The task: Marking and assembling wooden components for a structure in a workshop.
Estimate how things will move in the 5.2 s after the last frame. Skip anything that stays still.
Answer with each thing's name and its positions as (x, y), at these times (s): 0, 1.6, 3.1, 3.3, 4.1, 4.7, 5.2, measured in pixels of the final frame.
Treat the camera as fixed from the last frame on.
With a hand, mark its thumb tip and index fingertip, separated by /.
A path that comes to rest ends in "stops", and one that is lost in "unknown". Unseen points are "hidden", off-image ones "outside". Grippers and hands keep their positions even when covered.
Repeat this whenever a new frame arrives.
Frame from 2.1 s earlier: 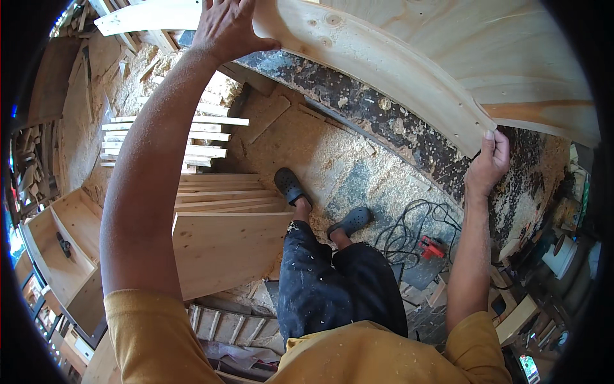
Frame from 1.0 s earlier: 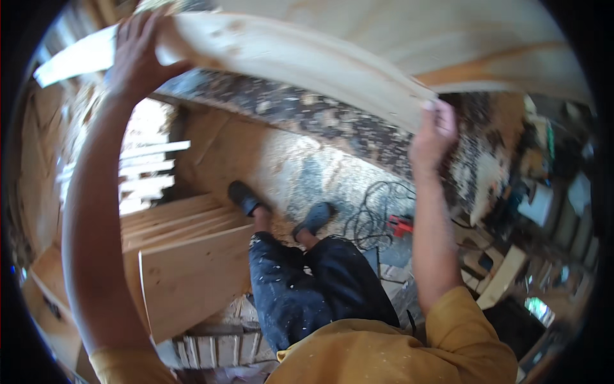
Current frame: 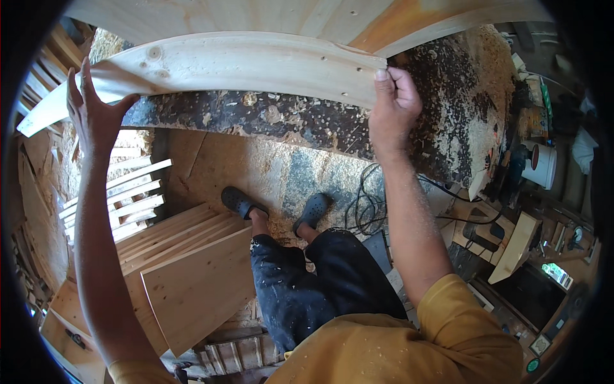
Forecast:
long pale wooden plank: (165, 65) (163, 71) (164, 74) (178, 66) (175, 63) (160, 69) (172, 61)
left hand: (132, 88)/(91, 56) (350, 98)/(252, 78) (330, 97)/(235, 81) (326, 97)/(231, 79) (307, 91)/(214, 80) (344, 93)/(244, 77) (355, 93)/(262, 74)

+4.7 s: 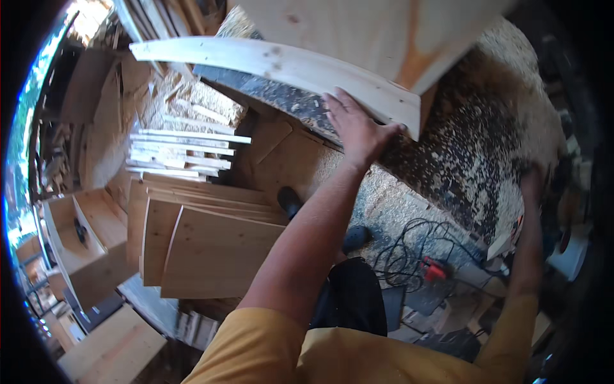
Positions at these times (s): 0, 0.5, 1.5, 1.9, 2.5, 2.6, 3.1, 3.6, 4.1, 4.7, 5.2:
long pale wooden plank: (277, 62) (286, 60) (311, 74) (315, 69) (303, 73) (300, 71) (294, 70) (297, 69) (304, 72) (311, 77) (307, 78)
slim dark metal-tipped marking tool: hidden (398, 112) (332, 76) (449, 150) hidden hidden hidden hidden hidden hidden hidden
left hand: (398, 125)/(331, 90) (404, 126)/(344, 93) (406, 135)/(352, 103) (410, 135)/(359, 99) unknown
right hand: (527, 173)/(530, 163) (391, 110)/(382, 97) (322, 80)/(311, 76) (427, 150)/(428, 156) (418, 139)/(430, 136) (418, 136)/(432, 137) (417, 138)/(431, 138) (418, 139)/(432, 138) (424, 139)/(433, 133) (424, 142)/(436, 137) (420, 143)/(436, 139)

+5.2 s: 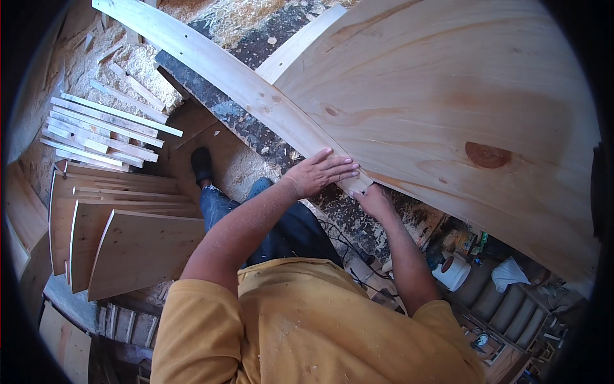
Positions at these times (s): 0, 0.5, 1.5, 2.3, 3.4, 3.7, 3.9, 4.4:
long pale wooden plank: (273, 106) (282, 114) (262, 102) (292, 123) (313, 91) (319, 83) (326, 163) (314, 135)
brown pencil: hidden hidden hidden hidden (278, 189) (291, 218) (309, 256) (339, 202)
left hand: (331, 181)/(356, 173) (335, 184)/(360, 176) (329, 181)/(350, 170) (313, 169)/(331, 148) (290, 108)/(302, 83) (297, 114)/(290, 76) (317, 169)/(343, 148) (309, 171)/(331, 150)
right hand: (353, 194)/(364, 190) (357, 199)/(367, 196) (360, 204)/(357, 199) (338, 273)/(337, 272) (276, 194)/(275, 193) (270, 213)/(271, 212) (309, 250)/(310, 254) (345, 196)/(350, 197)

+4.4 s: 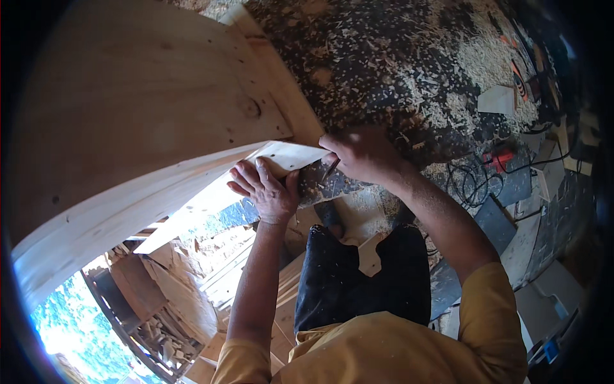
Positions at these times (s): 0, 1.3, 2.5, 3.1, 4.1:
long pale wooden plank: (203, 204) (213, 198) (223, 183) (216, 193) (202, 205)
brown pencil: (332, 168) (344, 161) (324, 117) (348, 134) (362, 151)
left hand: (295, 173)/(256, 158) (296, 169)/(258, 153) (307, 163)/(285, 139) (301, 164)/(283, 138) (306, 164)/(279, 141)
right hand: (332, 152)/(333, 149) (330, 153)/(327, 139) (309, 125)/(320, 117) (336, 144)/(336, 132) (347, 146)/(344, 133)

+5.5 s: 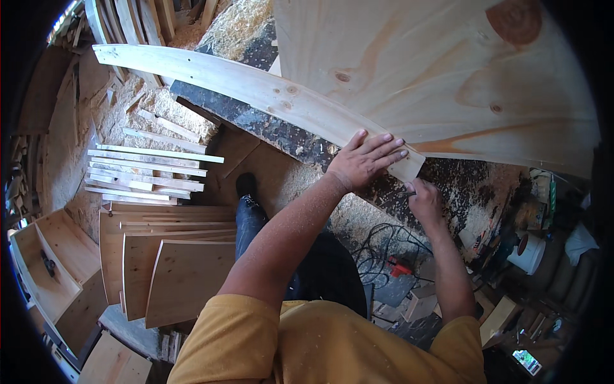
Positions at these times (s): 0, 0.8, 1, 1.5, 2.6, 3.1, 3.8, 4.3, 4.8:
long pale wooden plank: (290, 100) (292, 99) (295, 98) (302, 95) (286, 96) (285, 97) (283, 99) (284, 96) (299, 95)
brown pencil: (413, 194) (430, 181) (429, 175) (434, 171) (416, 196) (409, 200) (407, 197) (412, 196) (419, 196)
right hand: (410, 186)/(415, 188) (422, 172)/(425, 167) (417, 162)/(420, 170) (421, 162)/(419, 159) (409, 185)/(413, 183) (408, 185)/(411, 186) (406, 185)/(409, 184) (413, 188)/(414, 188) (416, 187)/(419, 187)

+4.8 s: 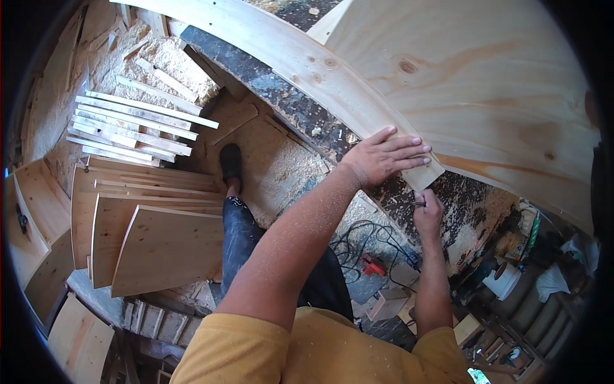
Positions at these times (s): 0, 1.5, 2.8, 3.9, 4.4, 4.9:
long pale wooden plank: (324, 73) (313, 70) (313, 74) (318, 72) (365, 87) (388, 163)
brown pencil: (420, 204) (414, 188) (443, 187) (435, 185) (410, 181) (410, 195)
left hand: (399, 173)/(427, 159) (393, 171)/(420, 157) (388, 171)/(414, 154) (385, 168)/(409, 150) (360, 159)/(387, 137) (350, 171)/(379, 145)
right hand: (419, 195)/(422, 196) (409, 185)/(413, 175) (430, 170)/(428, 169) (427, 167)/(427, 166) (415, 173)/(418, 170) (408, 175)/(416, 168)

